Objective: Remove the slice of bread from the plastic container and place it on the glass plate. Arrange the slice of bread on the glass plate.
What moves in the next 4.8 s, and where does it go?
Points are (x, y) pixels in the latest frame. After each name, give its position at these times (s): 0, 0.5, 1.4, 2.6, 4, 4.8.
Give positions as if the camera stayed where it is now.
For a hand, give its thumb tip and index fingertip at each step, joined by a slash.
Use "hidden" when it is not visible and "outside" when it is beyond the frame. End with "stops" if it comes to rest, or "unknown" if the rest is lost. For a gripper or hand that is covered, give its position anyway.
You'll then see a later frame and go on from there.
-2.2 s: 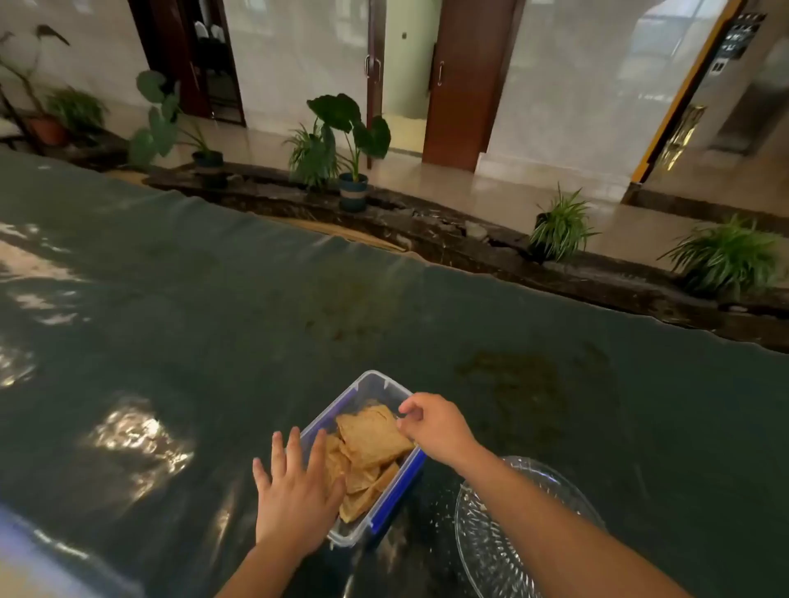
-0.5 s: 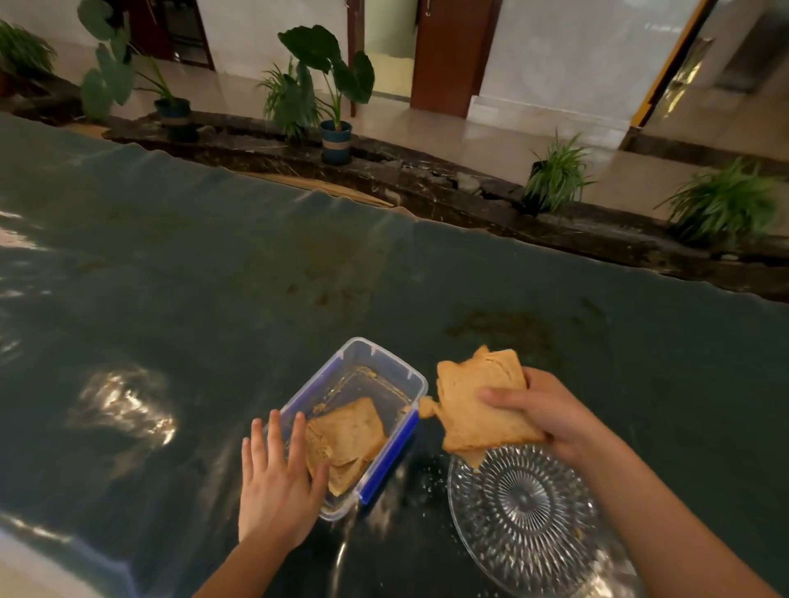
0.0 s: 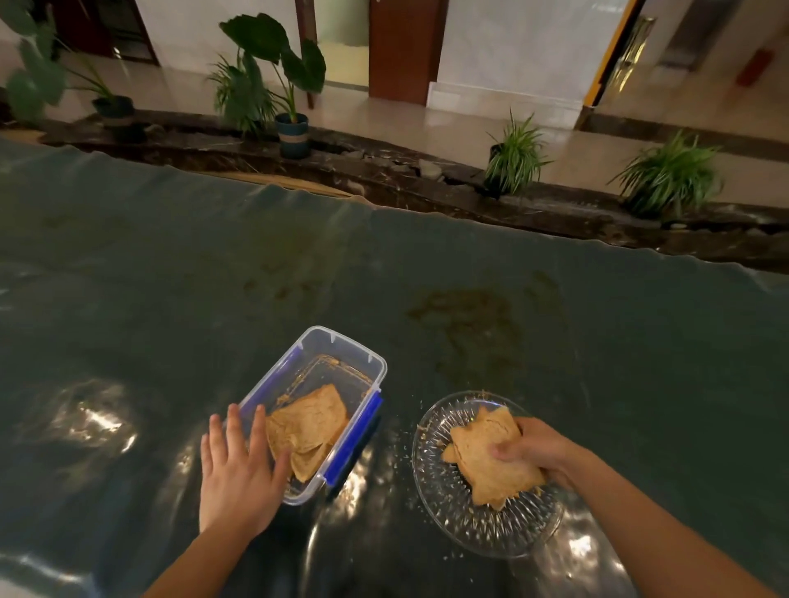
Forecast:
torn bread slices: (491, 456) (472, 445) (472, 445) (472, 445) (479, 424) (470, 467)
stack of bread slices: (308, 428) (308, 428) (304, 441) (507, 490) (518, 451) (525, 490)
left hand: (284, 443)/(254, 407) (283, 442)/(253, 406) (282, 442)/(254, 409) (345, 436)/(329, 405) (470, 425)/(472, 430) (459, 494)/(455, 492)
right hand: (493, 462)/(492, 439) (457, 408)/(462, 388) (292, 423)/(309, 401) (513, 465)/(518, 452) (502, 429)/(507, 403) (512, 464)/(513, 439)

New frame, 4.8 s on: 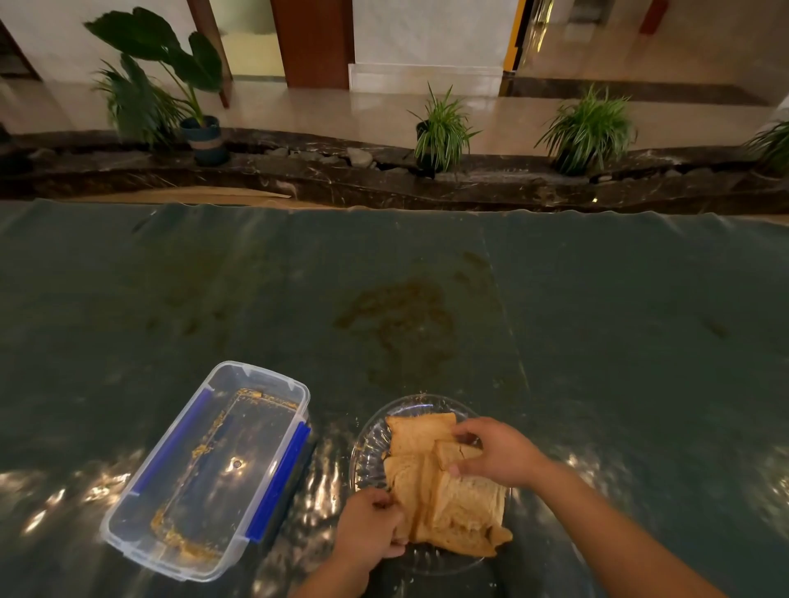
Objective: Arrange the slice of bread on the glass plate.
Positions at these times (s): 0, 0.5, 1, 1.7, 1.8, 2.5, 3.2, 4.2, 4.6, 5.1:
torn bread slices: (404, 487) (409, 498) (412, 512) (424, 530) stops
stack of bread slices: (466, 496) (469, 499) (483, 497) (419, 475) (427, 474) (462, 457) (455, 467) (455, 467) (459, 451) (456, 445)
square bread slice: hidden hidden hidden (370, 466) (373, 467) (390, 467) (391, 466) (391, 464) (392, 462) (392, 457)
bread slice: (420, 432) (420, 432) (420, 432) (420, 432) (420, 432) (420, 432) (425, 428) (415, 417) stops
left hand: (400, 516)/(397, 514) (407, 503)/(399, 478) (398, 500)/(390, 460) (368, 455)/(378, 461) (366, 460)/(369, 459) (367, 456)/(368, 465) (373, 461)/(362, 449) (374, 464)/(360, 440) (374, 470)/(357, 434) (398, 489)/(405, 446)
right hand: (449, 472)/(451, 442) (476, 493)/(474, 471) (490, 494)/(484, 467) (429, 471)/(434, 458) (439, 469)/(444, 462) (477, 456)/(479, 450) (458, 423)/(461, 415) (455, 409)/(458, 395) (444, 523)/(442, 473) (437, 493)/(445, 445)

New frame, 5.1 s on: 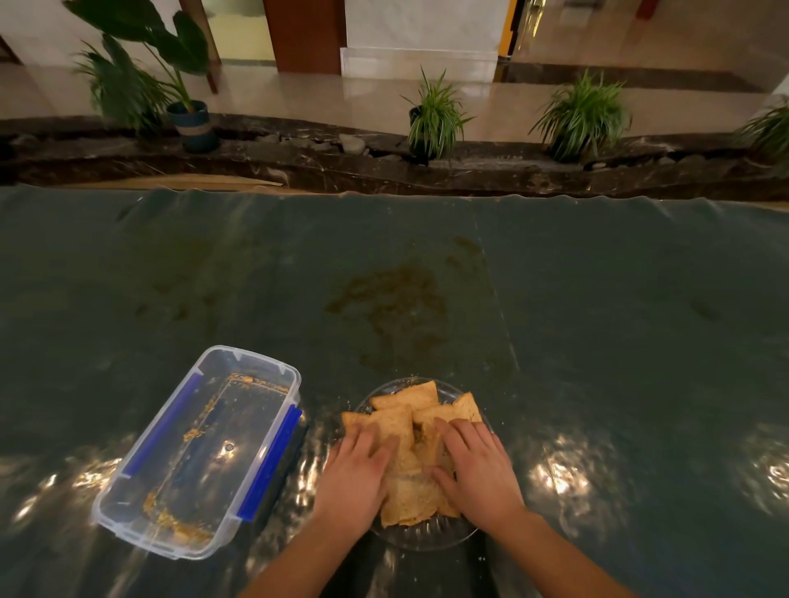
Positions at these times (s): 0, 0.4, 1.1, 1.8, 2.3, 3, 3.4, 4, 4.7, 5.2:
stack of bread slices: (446, 425) (446, 425) (445, 438) (447, 437) (447, 437) (450, 438) stops
square bread slice: (383, 438) (385, 445) (386, 452) (391, 461) (389, 458) stops
left hand: (390, 469)/(396, 427) (394, 499)/(398, 456) (397, 489)/(361, 427) (383, 413)/(386, 405) (380, 423)/(382, 394) (350, 445)/(350, 422) (381, 489)/(368, 435) (376, 486)/(366, 435) (365, 500)/(368, 466) (393, 517)/(398, 525)
right hand: (428, 472)/(436, 426) (423, 479)/(430, 421) (441, 475)/(471, 425) (460, 458)/(461, 440) (464, 458)/(474, 432) (468, 457)/(478, 434) (464, 482)/(475, 467) (458, 492)/(456, 488) (443, 513)/(454, 496) (453, 520)/(457, 500)

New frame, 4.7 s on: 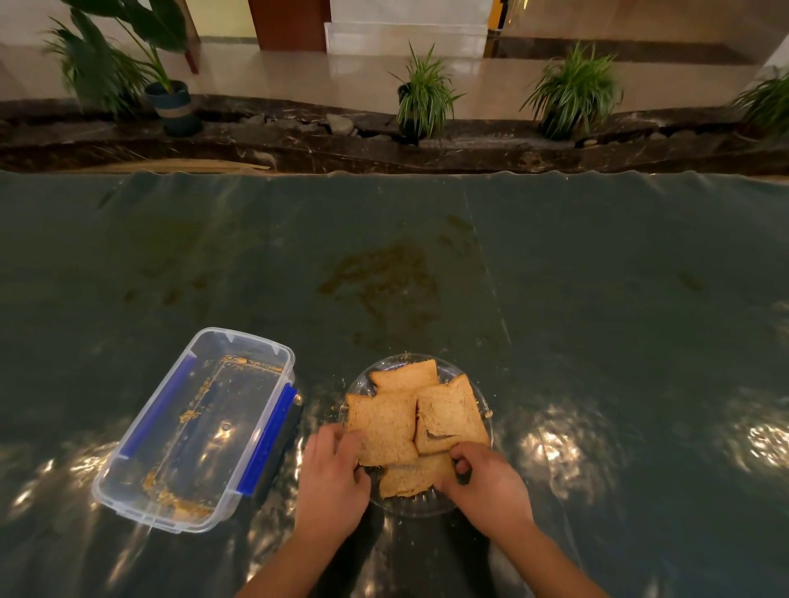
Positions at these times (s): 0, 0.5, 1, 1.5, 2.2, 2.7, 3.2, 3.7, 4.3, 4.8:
stack of bread slices: (449, 413) (449, 413) (449, 413) (449, 412) (447, 408) (446, 411) (445, 414) (439, 429) (442, 419) (448, 416)
bread slice: (404, 377) (404, 377) (404, 377) (404, 377) (404, 377) (404, 377) (404, 377) (386, 381) (410, 378) (410, 378)
left hand: (362, 473)/(364, 440) (390, 488)/(394, 494) (372, 469)/(358, 442) (378, 468)/(364, 442) (379, 463)/(368, 435) (376, 463)/(367, 430) (373, 458)/(364, 423) (372, 459)/(363, 421) (369, 455)/(361, 417) (371, 446)/(358, 406)
right hand: (438, 482)/(448, 466) (448, 488)/(451, 470) (470, 447)/(481, 417) (462, 447)/(469, 415) (434, 452)/(431, 440) (452, 448)/(458, 418) (467, 427)/(475, 408) (418, 390)/(400, 382) (459, 381)/(451, 371) (474, 433)/(480, 406)

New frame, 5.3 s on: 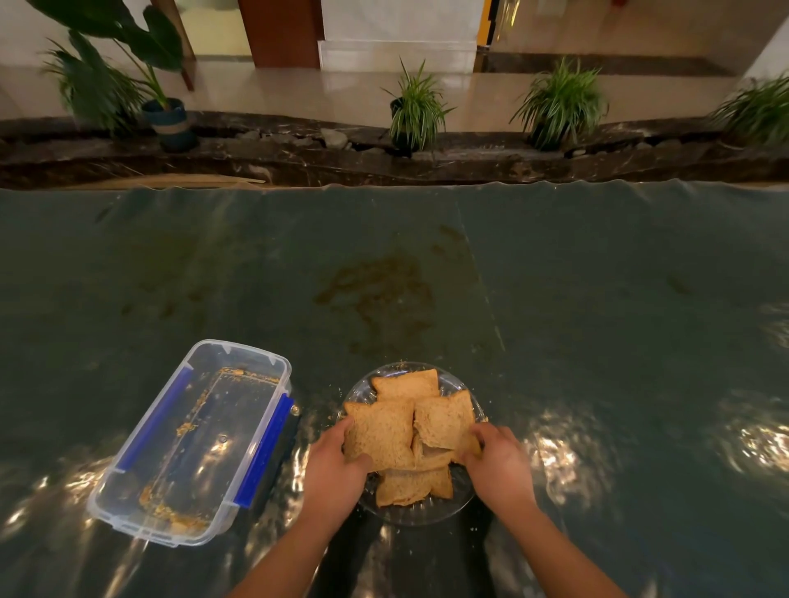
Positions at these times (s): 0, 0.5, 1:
left hand: (369, 454)/(357, 415) (371, 455)/(356, 417) (358, 437)/(350, 416)

